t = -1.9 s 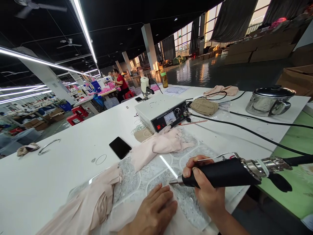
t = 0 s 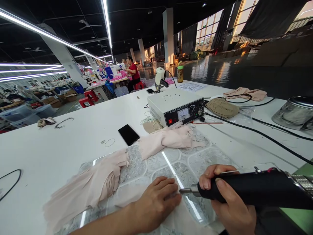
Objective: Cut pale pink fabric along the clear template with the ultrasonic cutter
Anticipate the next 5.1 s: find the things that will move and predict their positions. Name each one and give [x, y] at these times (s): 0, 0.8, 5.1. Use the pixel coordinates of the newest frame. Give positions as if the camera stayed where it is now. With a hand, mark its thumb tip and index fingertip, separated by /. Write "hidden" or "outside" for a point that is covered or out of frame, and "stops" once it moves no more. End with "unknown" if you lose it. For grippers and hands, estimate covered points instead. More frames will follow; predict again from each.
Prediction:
black handheld ultrasonic cutter: [254, 189] [274, 203] hidden
pale pink fabric piece: [156, 209] [160, 207] [156, 199]
left hand: [177, 202]/[183, 199] [178, 211]/[182, 203] [176, 220]/[180, 215]
right hand: [217, 176]/[219, 177] [237, 189]/[233, 188] unknown

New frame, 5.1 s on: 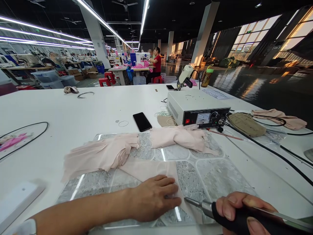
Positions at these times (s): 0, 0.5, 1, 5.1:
left hand: [175, 206]/[179, 203] [175, 205]/[178, 203] [175, 205]/[178, 203] [168, 162]/[170, 167]

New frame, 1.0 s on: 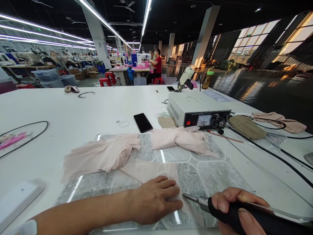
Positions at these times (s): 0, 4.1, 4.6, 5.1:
black handheld ultrasonic cutter: [254, 219] hidden hidden [287, 222]
pale pink fabric piece: hidden [169, 159] [166, 183] [168, 197]
left hand: [176, 208]/[180, 206] [169, 164]/[172, 169] [177, 194]/[184, 182] [183, 193]/[189, 190]

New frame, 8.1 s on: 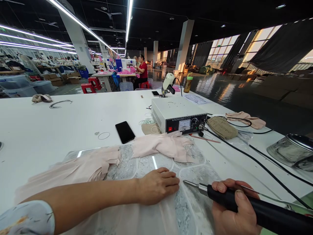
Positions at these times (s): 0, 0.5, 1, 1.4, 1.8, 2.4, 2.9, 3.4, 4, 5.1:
black handheld ultrasonic cutter: [252, 207] [251, 207] [249, 205] [248, 204] [246, 200] [247, 200] [249, 202] [244, 202] hidden [243, 201]
pale pink fabric piece: [149, 213] [150, 213] [150, 213] [150, 213] [149, 214] [150, 213] [147, 216] [147, 219] stops
left hand: [173, 191]/[178, 189] [172, 190]/[177, 190] [172, 191]/[177, 190] [173, 190]/[177, 190] [173, 190]/[176, 190] [172, 190]/[176, 190] [169, 196]/[176, 192] [167, 198]/[174, 193] [168, 199]/[174, 195] [167, 200]/[173, 197]

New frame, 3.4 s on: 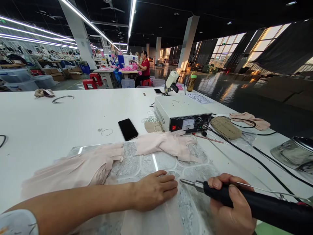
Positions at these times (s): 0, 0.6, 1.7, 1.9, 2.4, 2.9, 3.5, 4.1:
black handheld ultrasonic cutter: [252, 202] hidden [250, 201] [247, 200] [246, 198] [255, 206] [254, 204] [260, 202]
left hand: [171, 196]/[177, 191] [172, 197]/[178, 193] [171, 198]/[177, 195] [171, 197]/[176, 195] [172, 196]/[177, 194] [171, 196]/[177, 194] [171, 197]/[177, 195] [168, 204]/[176, 201]

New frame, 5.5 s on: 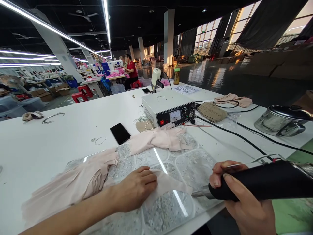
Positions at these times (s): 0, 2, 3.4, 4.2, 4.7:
black handheld ultrasonic cutter: [254, 183] hidden [212, 186] [211, 179] [213, 177]
pale pink fabric piece: [139, 199] [138, 196] [138, 199] [136, 194] [136, 192]
left hand: [156, 188]/[160, 191] [176, 224]/[180, 196] [177, 225]/[177, 198] [179, 223]/[178, 196] [179, 220]/[178, 194]

